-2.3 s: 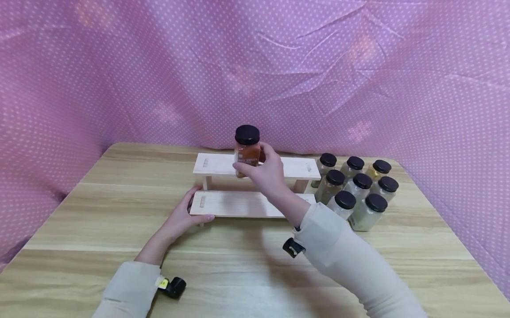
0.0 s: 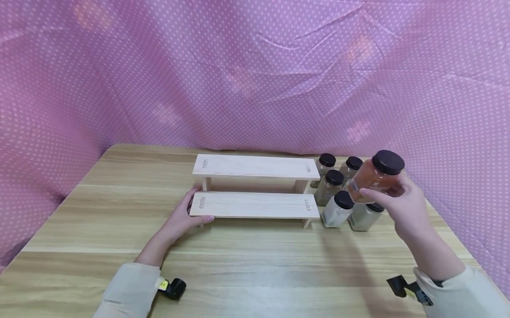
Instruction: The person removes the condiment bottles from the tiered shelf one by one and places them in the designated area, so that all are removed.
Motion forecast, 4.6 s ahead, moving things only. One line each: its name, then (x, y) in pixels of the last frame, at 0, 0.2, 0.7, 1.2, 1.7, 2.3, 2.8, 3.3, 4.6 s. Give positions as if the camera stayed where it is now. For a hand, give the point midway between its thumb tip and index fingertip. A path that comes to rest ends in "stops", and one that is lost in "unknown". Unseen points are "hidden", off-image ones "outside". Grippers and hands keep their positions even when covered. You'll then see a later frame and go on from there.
black-lidded glass jar of red spice: (376, 177) (390, 180) (419, 185) (426, 194) (418, 203) (409, 209) (400, 215) stops
right hand: (364, 184) (379, 187) (407, 191) (418, 200) (409, 208) unknown

